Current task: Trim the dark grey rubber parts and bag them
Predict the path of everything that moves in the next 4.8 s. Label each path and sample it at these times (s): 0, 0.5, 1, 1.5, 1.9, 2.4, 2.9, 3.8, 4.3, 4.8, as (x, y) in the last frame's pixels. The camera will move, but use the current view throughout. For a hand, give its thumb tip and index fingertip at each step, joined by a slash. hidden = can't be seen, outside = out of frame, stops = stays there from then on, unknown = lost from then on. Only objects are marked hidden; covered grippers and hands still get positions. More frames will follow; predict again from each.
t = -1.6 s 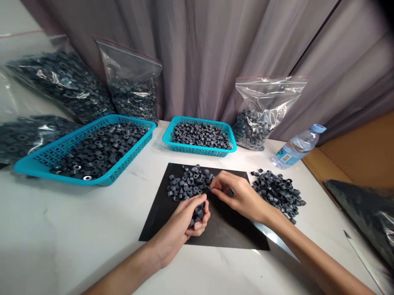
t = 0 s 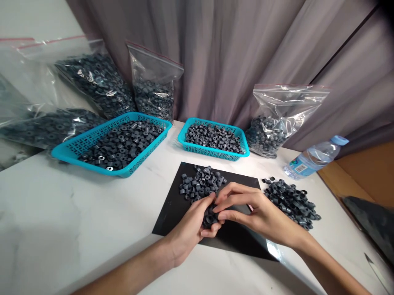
pink and grey thread snips: (251, 208) (257, 216) (254, 211) (251, 207) (249, 204) (248, 192) (254, 202) (262, 217) (251, 202) (243, 190)
handful of dark grey rubber parts: (209, 216) (211, 219) (206, 216) (207, 216) (211, 214) (209, 220) (209, 219) (209, 216) (206, 214) (241, 125)
left hand: (217, 194)/(221, 206) (221, 200)/(217, 215) (214, 201)/(212, 215) (213, 200)/(215, 211) (213, 198)/(220, 211) (218, 201)/(217, 210) (221, 204)/(211, 216) (223, 205)/(211, 216) (222, 201)/(208, 214) (252, 121)/(244, 133)
right hand: (221, 216)/(215, 216) (228, 189)/(231, 190) (221, 190)/(217, 187) (230, 190)/(226, 189) (230, 202)/(226, 204) (228, 212)/(214, 221) (223, 185)/(224, 179) (235, 194)/(230, 190) (233, 195)/(230, 195) (231, 203)/(226, 201)

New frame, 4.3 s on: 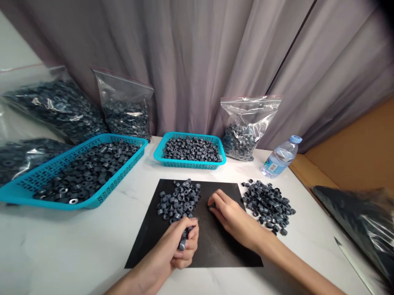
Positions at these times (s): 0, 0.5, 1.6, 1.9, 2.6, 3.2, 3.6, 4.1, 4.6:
pink and grey thread snips: (233, 213) (224, 201) (224, 202) (223, 202) (226, 201) (226, 201) (229, 203) (233, 207) (235, 212)
handful of dark grey rubber parts: (185, 238) (209, 142) hidden hidden hidden hidden hidden hidden hidden
few dark grey rubber rings: (211, 206) hidden hidden hidden hidden hidden (221, 205) (221, 212) (223, 216)
left hand: (199, 219)/(188, 236) (218, 137)/(213, 149) (248, 112)/(247, 106) (253, 116)/(250, 114) (253, 118)/(249, 115) (258, 107)/(254, 104) (270, 123)/(267, 126) (219, 215)/(222, 209) (219, 218)/(217, 219)
right hand: (215, 209)/(211, 210) (215, 218)/(209, 217) (209, 213)/(208, 212) (208, 214)/(207, 213) (212, 216)/(209, 213) (213, 215)/(210, 213) (224, 208)/(218, 205) (226, 217)/(223, 207) (228, 222)/(226, 214)

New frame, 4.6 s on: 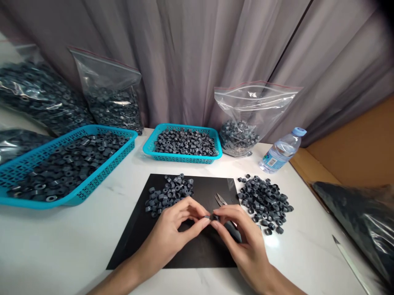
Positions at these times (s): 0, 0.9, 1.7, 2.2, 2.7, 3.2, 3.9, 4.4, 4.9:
few dark grey rubber rings: (213, 217) (211, 216) (210, 214) (207, 218) (208, 217) (205, 220) (210, 224) (211, 222) (204, 226)
left hand: (209, 220)/(207, 220) (208, 220)/(210, 215) (204, 220)/(206, 213) (202, 220)/(204, 214) (203, 217)/(209, 215) (207, 225)/(212, 217) (210, 226)/(214, 218) (204, 214)/(207, 216) (197, 211)/(200, 213)
right hand: (219, 223)/(217, 215) (223, 222)/(220, 216) (224, 224)/(219, 217) (219, 227)/(217, 222) (219, 226)/(214, 222) (220, 230)/(212, 225) (215, 232)/(209, 218) (217, 228)/(213, 217) (218, 232)/(205, 215)

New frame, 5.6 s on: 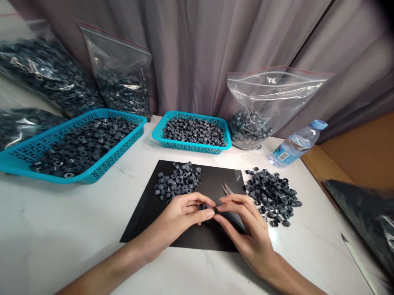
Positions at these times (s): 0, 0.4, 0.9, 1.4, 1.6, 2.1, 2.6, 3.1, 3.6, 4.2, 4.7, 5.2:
pink and grey thread snips: (231, 197) (231, 195) (234, 201) (235, 209) (235, 205) (237, 208) (227, 191) (224, 186) (225, 183) (227, 185) (226, 188) (227, 188)
few dark grey rubber rings: (209, 208) (207, 212) (205, 213) (203, 214) (204, 215) (202, 216) (202, 209) hidden hidden hidden hidden hidden
left hand: (216, 212)/(217, 207) (215, 217)/(214, 212) (212, 213)/(217, 209) (204, 204)/(218, 211) (201, 200)/(219, 212) (203, 195)/(220, 212) (206, 197)/(214, 201) (220, 115)/(210, 129) (271, 83)/(267, 93) (276, 82)/(272, 88) (206, 165)/(205, 161) (207, 168)/(211, 169)
right hand: (222, 218)/(220, 212) (225, 218)/(212, 213) (223, 216)/(211, 213) (223, 216)/(224, 212) (221, 220)/(219, 215) (232, 207)/(224, 206) (227, 203)/(220, 202) (218, 203)/(213, 202) (217, 200)/(213, 202) (219, 199)/(216, 204) (221, 199)/(220, 209) (222, 199)/(220, 211)

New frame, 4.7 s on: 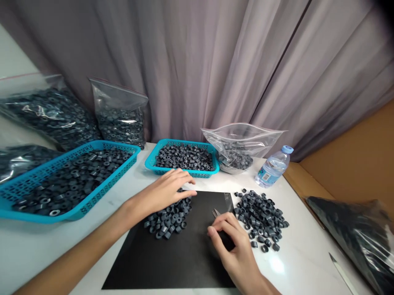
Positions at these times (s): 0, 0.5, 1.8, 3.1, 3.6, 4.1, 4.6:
pink and grey thread snips: (218, 216) (218, 216) (218, 215) (223, 226) (221, 218) (220, 217) (222, 221)
small bunch of dark grey rubber rings: hidden (191, 196) (205, 239) (206, 232) (205, 236) (207, 236) (205, 232)
left hand: (198, 194)/(198, 189) (199, 196)/(203, 197) (208, 237)/(213, 227) (207, 234)/(212, 226) (213, 239)/(213, 224) (212, 237)/(211, 224) (208, 233)/(207, 219)
right hand: (214, 228)/(213, 239) (214, 228)/(213, 242) (212, 233)/(209, 234) (218, 230)/(218, 231) (213, 235)/(205, 232) (214, 234)/(210, 240) (219, 227)/(215, 231)

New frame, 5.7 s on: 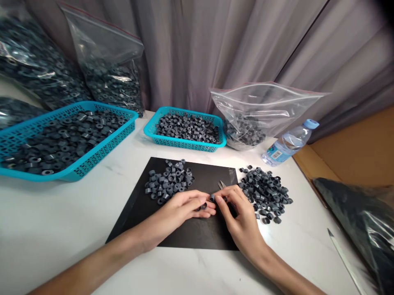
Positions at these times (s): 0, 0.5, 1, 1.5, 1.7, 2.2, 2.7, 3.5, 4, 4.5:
small bunch of dark grey rubber rings: (206, 203) (199, 205) (202, 205) (206, 209) (208, 206) (209, 206) (209, 205) (206, 205) (204, 205) (205, 212)
left hand: (206, 196)/(211, 199) (212, 203)/(214, 195) (213, 209)/(217, 204) (210, 196)/(215, 209) (212, 200)/(214, 205) (212, 202)/(211, 204) (213, 204)/(209, 203) (209, 201)/(212, 201) (203, 190)/(208, 198) (204, 195)/(207, 203)
right hand: (219, 197)/(215, 203) (216, 203)/(210, 207) (221, 201)/(218, 199) (218, 205)/(210, 203) (217, 205)/(214, 199) (216, 202)/(212, 196) (215, 202)/(211, 196) (215, 204)/(211, 198) (215, 205)/(210, 198) (216, 204)/(207, 197)

